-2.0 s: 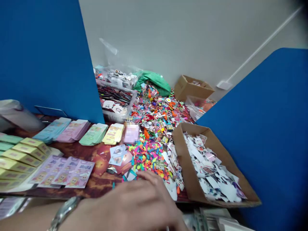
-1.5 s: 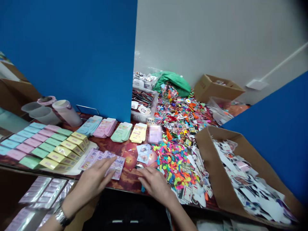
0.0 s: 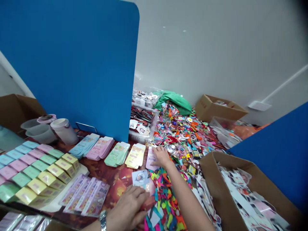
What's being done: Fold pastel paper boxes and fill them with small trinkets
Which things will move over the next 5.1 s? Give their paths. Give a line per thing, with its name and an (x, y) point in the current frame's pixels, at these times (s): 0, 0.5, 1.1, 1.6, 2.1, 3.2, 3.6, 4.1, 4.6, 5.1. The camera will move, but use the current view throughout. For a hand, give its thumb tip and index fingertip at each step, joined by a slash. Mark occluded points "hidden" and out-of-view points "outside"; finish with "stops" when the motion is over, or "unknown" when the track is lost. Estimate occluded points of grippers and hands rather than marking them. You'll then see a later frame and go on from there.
purple paper box: (152, 158) (148, 169) (145, 177) (144, 181) (144, 182) (129, 174) (130, 176) (137, 184) (137, 184) (143, 190)
pale blue picture card: (140, 178) hidden hidden hidden hidden (140, 178) (156, 170) (139, 179) (138, 180) (145, 186)
small white sticker: hidden hidden hidden hidden hidden hidden outside outside outside (171, 188)
left hand: (146, 212)/(153, 195) (152, 175)/(143, 154) (143, 185)/(146, 167) (143, 188)/(142, 164) (142, 188)/(142, 163) (134, 184)/(128, 165) (134, 184)/(128, 168) (139, 193)/(134, 173) (140, 195)/(136, 175) (142, 199)/(140, 178)
right hand: (152, 162)/(152, 149) (151, 164)/(147, 162) (152, 177)/(147, 170) (150, 173)/(146, 171) (149, 184)/(146, 171) (141, 183)/(145, 169) (167, 171)/(165, 164) (165, 184)/(161, 177) outside/(148, 227) (173, 190)/(173, 190)

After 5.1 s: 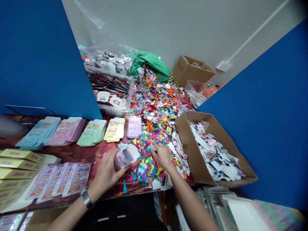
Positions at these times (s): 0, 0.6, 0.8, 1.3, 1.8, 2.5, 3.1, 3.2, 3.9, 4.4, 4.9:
purple paper box: (125, 157) (131, 156) (130, 157) (131, 157) (127, 150) (126, 147) (122, 157) (121, 157) (122, 158) (120, 159) (104, 175)
small white sticker: (152, 148) (138, 149) hidden hidden hidden hidden hidden hidden hidden hidden hidden
orange plastic trinket: (150, 126) (150, 126) (150, 126) (151, 125) (153, 129) (136, 141) (131, 146) (130, 147) (123, 156) hidden hidden
left hand: (125, 165)/(120, 149) (128, 164)/(128, 149) (130, 163)/(128, 149) (131, 163)/(126, 149) (127, 158)/(122, 143) (124, 155)/(121, 139) (124, 162)/(123, 146) (125, 162)/(123, 146) (128, 165)/(124, 148) (125, 165)/(118, 145) (111, 180)/(110, 154)
right hand: (153, 149)/(153, 149) (139, 155)/(136, 150) (139, 154)/(134, 153) (154, 126)/(156, 126) (159, 129)/(157, 128) (144, 142)/(143, 142) (126, 159)/(122, 150) (128, 159)/(122, 148) (133, 155)/(129, 148) (130, 156)/(123, 155) (118, 170)/(112, 161)

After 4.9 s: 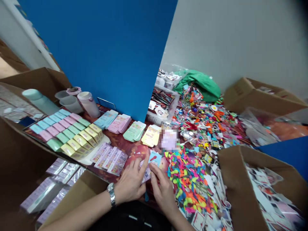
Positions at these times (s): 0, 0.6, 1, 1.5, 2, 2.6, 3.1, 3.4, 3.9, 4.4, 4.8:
purple paper box: (145, 172) (119, 158) (124, 168) stops
purple paper box: (169, 139) (167, 140) (167, 144) (165, 155) (165, 163) (163, 164) (165, 162) (160, 160) (147, 151) (153, 155) (159, 160)
turquoise picture card: (155, 158) (155, 158) (155, 158) hidden hidden hidden hidden hidden (155, 159) (178, 150) (160, 158)
left hand: (143, 179)/(149, 156) (131, 166)/(137, 154) (164, 160)/(158, 138) (160, 163)/(160, 143) (161, 169)/(164, 151) (160, 169)/(161, 147) (159, 166)/(164, 146) (164, 170)/(157, 140) (153, 160)/(147, 140) (154, 162)/(151, 146) (157, 167)/(156, 151)
right hand: (153, 175)/(150, 163) (166, 147)/(167, 131) (174, 140)/(171, 137) (170, 163)/(169, 156) (170, 158)/(167, 155) (170, 164)/(164, 158) (167, 166)/(168, 154) (171, 158)/(168, 153) (155, 163)/(159, 152) (188, 157)/(188, 151) (173, 167)/(170, 161)

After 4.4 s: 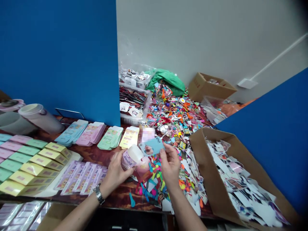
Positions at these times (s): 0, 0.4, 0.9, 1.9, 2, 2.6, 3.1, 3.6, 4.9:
purple paper box: (131, 158) (136, 162) (138, 164) (143, 167) (144, 167) (148, 167) (148, 168) (145, 165) (140, 162)
turquoise picture card: (152, 147) (139, 160) (140, 162) (146, 165) (147, 165) hidden hidden hidden hidden
small printed sticker: hidden hidden (182, 170) (169, 161) (168, 160) hidden hidden hidden hidden
small red trinket: hidden hidden hidden hidden hidden hidden (167, 135) (167, 120) hidden
left hand: (134, 165)/(128, 150) (138, 169)/(134, 154) (141, 172)/(135, 155) (144, 175)/(140, 157) (144, 175)/(141, 157) (146, 173)/(147, 157) (147, 174)/(144, 157) (146, 171)/(142, 154) (141, 169)/(138, 151)
right hand: (162, 151)/(162, 145) (150, 165)/(147, 160) (180, 173)/(181, 168) (169, 162)/(167, 158) (170, 161)/(168, 161) (155, 168)/(149, 167) (167, 139)/(167, 132) (169, 126)/(167, 126) (150, 162)/(143, 158)

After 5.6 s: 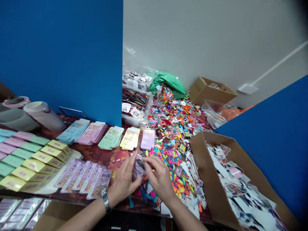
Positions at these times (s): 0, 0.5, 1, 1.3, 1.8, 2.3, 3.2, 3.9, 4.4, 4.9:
purple paper box: (100, 183) (100, 183) (100, 183) (100, 183) (100, 183) (100, 183) (106, 176) (107, 172) (106, 179) (102, 173)
purple paper box: (139, 167) (139, 167) (138, 167) (136, 167) (127, 173) (102, 181) (108, 180) (107, 170) (107, 178) (102, 171)
row of four purple paper boxes: (79, 176) (79, 176) (79, 176) (79, 176) (79, 176) (79, 176) (89, 186) (92, 187) (91, 187) (87, 184)
left hand: (139, 172)/(137, 152) (140, 175)/(135, 153) (138, 175)/(133, 152) (135, 176)/(131, 155) (125, 182)/(121, 159) (102, 191)/(105, 171) (79, 209)/(79, 185) (88, 203)/(80, 187) (85, 185)/(82, 175) (82, 206)/(81, 190)
right hand: (146, 165)/(140, 161) (145, 168)/(139, 167) (145, 171)/(145, 158) (143, 174)/(141, 162) (130, 182)/(127, 165) (112, 179)/(109, 168) (112, 190)/(109, 173) (109, 184)/(108, 169) (103, 177)/(103, 164) (105, 183)/(105, 164)

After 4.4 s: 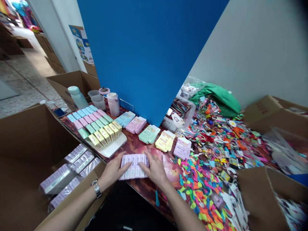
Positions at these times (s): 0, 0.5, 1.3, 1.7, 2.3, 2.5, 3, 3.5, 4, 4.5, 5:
purple paper box: (141, 166) (142, 158) (121, 138) (119, 138) (115, 141) (112, 141) (114, 134) stops
purple paper box: (146, 164) (146, 157) (123, 135) (121, 134) (116, 136) (114, 137) (116, 131) stops
row of four purple paper boxes: (130, 166) (131, 162) (111, 146) (111, 145) (110, 147) (107, 146) (105, 142) stops
left hand: (129, 161)/(127, 153) (126, 176)/(130, 163) (110, 163)/(115, 153) (111, 156)/(110, 145) (109, 144)/(108, 140) (107, 143)/(105, 139) (94, 143)/(79, 135) (99, 135)/(83, 128) (98, 135)/(84, 127) (90, 135)/(79, 131) (94, 138)/(87, 131)
right hand: (141, 163)/(143, 152) (145, 168)/(148, 152) (127, 141)/(130, 135) (124, 141)/(125, 133) (114, 133)/(120, 122) (112, 132)/(118, 119) (113, 128)/(115, 116) (106, 132)/(107, 119) (95, 124)/(98, 112) (106, 121)/(107, 116) (108, 123)/(107, 117)

